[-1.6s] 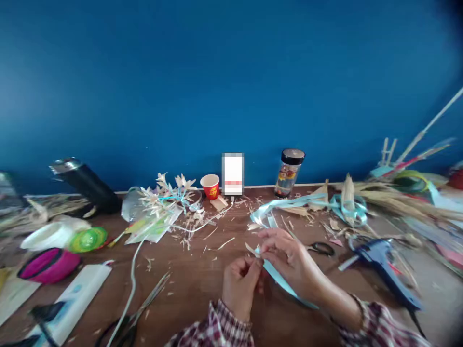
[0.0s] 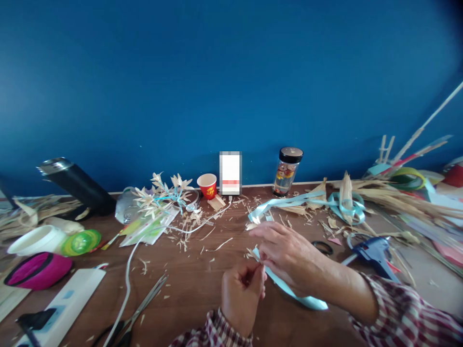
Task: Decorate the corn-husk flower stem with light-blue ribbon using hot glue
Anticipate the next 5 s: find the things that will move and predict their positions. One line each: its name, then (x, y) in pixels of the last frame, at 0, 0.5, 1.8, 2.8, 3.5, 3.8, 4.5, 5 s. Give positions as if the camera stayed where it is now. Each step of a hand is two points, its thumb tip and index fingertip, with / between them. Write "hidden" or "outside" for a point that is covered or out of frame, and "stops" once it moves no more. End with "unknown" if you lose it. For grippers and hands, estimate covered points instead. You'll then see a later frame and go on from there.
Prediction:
corn-husk flower on thin stem: (254, 255) (252, 256) (251, 247) (249, 245) (250, 246) (250, 247) (245, 242) (245, 243)
short light-blue ribbon strip: (287, 290) (286, 290) (260, 254) (260, 254) (260, 254) (260, 254) (278, 268) (264, 257)
left hand: (267, 265)/(267, 280) (266, 262)/(263, 281) (256, 251)/(254, 257) (252, 248)/(252, 254) (253, 250)/(254, 259) (251, 251)/(253, 263) (248, 249)/(247, 250) (247, 249)/(246, 251)
right hand: (265, 256)/(261, 258) (263, 258)/(254, 258) (255, 275)/(256, 284) (254, 272)/(255, 281) (258, 270)/(257, 281) (255, 270)/(252, 280) (288, 272)/(286, 272) (274, 262)/(270, 264)

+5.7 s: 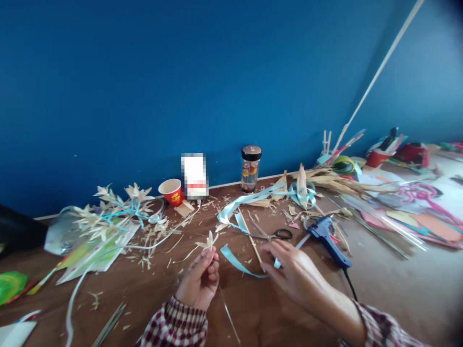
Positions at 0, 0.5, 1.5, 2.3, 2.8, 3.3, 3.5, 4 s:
corn-husk flower on thin stem: (210, 245) (211, 247) (208, 244) (224, 262) (224, 258) (217, 265) (213, 275) (208, 269)
short light-blue ribbon strip: (246, 271) (259, 273) stops
blue hot glue gun: (326, 234) (326, 232) (349, 222) (290, 242) (299, 239) (302, 225) (278, 232) (239, 243)
clear tape ring: (311, 223) (311, 223) (332, 208) (274, 231) (264, 247) (259, 247) (255, 250) (258, 245)
left hand: (214, 253)/(213, 249) (216, 253)/(215, 251) (216, 253)/(212, 252) (261, 256)/(258, 258) (261, 251)/(259, 259) (254, 256)/(252, 253) (256, 263)/(253, 259) (252, 264)/(250, 257)
right hand: (267, 261)/(262, 254) (327, 245)/(330, 239) (353, 227)/(348, 228) (298, 262)/(305, 250) (311, 259)/(320, 246) (306, 246)/(317, 233) (286, 248)/(295, 240) (259, 255)/(258, 260)

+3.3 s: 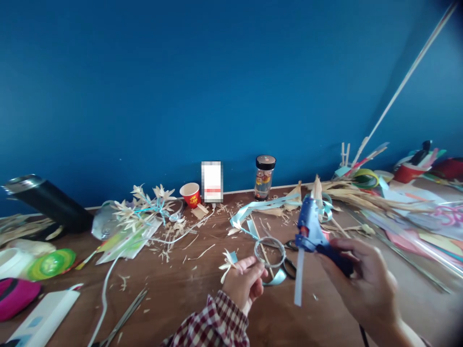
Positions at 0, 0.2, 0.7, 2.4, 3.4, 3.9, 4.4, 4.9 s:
corn-husk flower on thin stem: (229, 265) (225, 274) (221, 267) (214, 270) (216, 270) (213, 273) (209, 251) (212, 231)
blue hot glue gun: (314, 234) (289, 239) (250, 245) (248, 246) (249, 245) (249, 238) (264, 226) (276, 209)
clear tape ring: (270, 253) (266, 254) (269, 247) hidden hidden (382, 227) stops
left hand: (264, 261)/(263, 259) (266, 267)/(264, 265) (262, 267)/(260, 261) (255, 269)/(248, 263) (255, 269)/(250, 264) (252, 264)/(250, 256) (236, 255)/(231, 251) (222, 238)/(220, 237)
right hand: (318, 256)/(330, 245) (296, 256)/(306, 249) (269, 259)/(268, 264) (395, 229)/(394, 234) (358, 231)/(353, 232) (256, 276)/(267, 264) (265, 245)/(273, 239) (283, 223)/(278, 218)

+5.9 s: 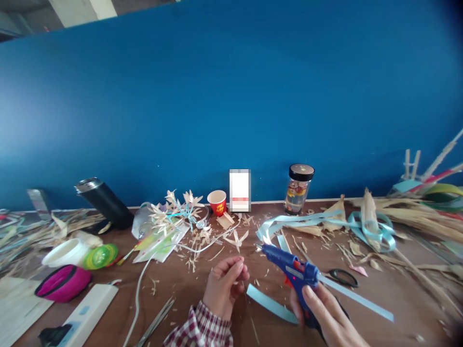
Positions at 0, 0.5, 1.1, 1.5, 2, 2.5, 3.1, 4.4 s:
corn-husk flower on thin stem: (237, 245) (245, 249) (248, 251) stops
blue hot glue gun: (297, 272) (290, 277) stops
left hand: (245, 260)/(241, 259) (251, 265)/(249, 269) (254, 267)/(251, 270) stops
right hand: (304, 285)/(300, 315) (301, 288)/(300, 318) (300, 286)/(299, 314) (300, 289)/(289, 301) stops

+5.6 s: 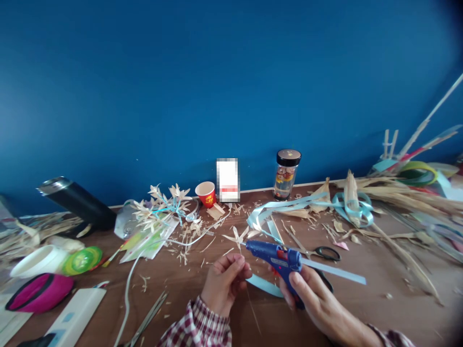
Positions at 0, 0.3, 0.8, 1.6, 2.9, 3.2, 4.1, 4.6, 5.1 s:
right hand: (288, 271)/(279, 284) (288, 273)/(282, 291) (289, 271)/(281, 288) (286, 273)/(281, 291) (290, 272)/(279, 282) (291, 273)/(279, 283) (290, 275)/(288, 298) (290, 275)/(287, 301) (290, 274)/(292, 302)

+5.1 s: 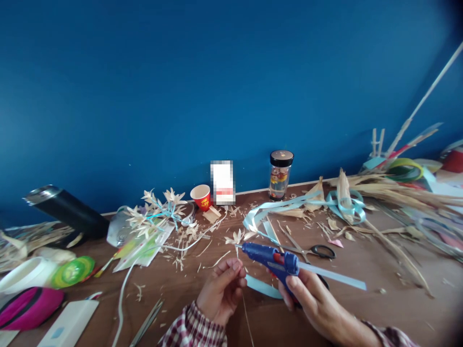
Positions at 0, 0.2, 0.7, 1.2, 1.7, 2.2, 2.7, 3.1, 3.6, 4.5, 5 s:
corn-husk flower on thin stem: (236, 244) (229, 240) (233, 244) (235, 245) (234, 243) (241, 251) (240, 254) (237, 255) (218, 244) (228, 246) (232, 249)
short light-blue ribbon strip: (265, 289) (265, 289) (265, 289) (265, 289) (265, 289) (265, 289) (265, 289) (265, 289) (264, 282) (260, 267) (278, 292)
blue hot glue gun: (276, 262) (273, 262) (400, 242) (452, 245) (454, 252) stops
left hand: (241, 262)/(237, 265) (237, 260)/(234, 261) (236, 266)/(236, 257) (237, 268)/(238, 259) (238, 267)/(239, 259) (250, 272)/(246, 270) (239, 264)/(242, 259) (239, 263)/(239, 268) (221, 250)/(219, 249) (229, 256)/(226, 252) (235, 260)/(230, 254)
right hand: (285, 274)/(289, 303) (285, 281)/(278, 273) (417, 265)/(414, 251) outside outside (255, 299)/(251, 292) (242, 292)/(246, 300) (246, 290)/(245, 293) (267, 285)/(263, 280) (254, 262)/(256, 266) (251, 256)/(255, 264)

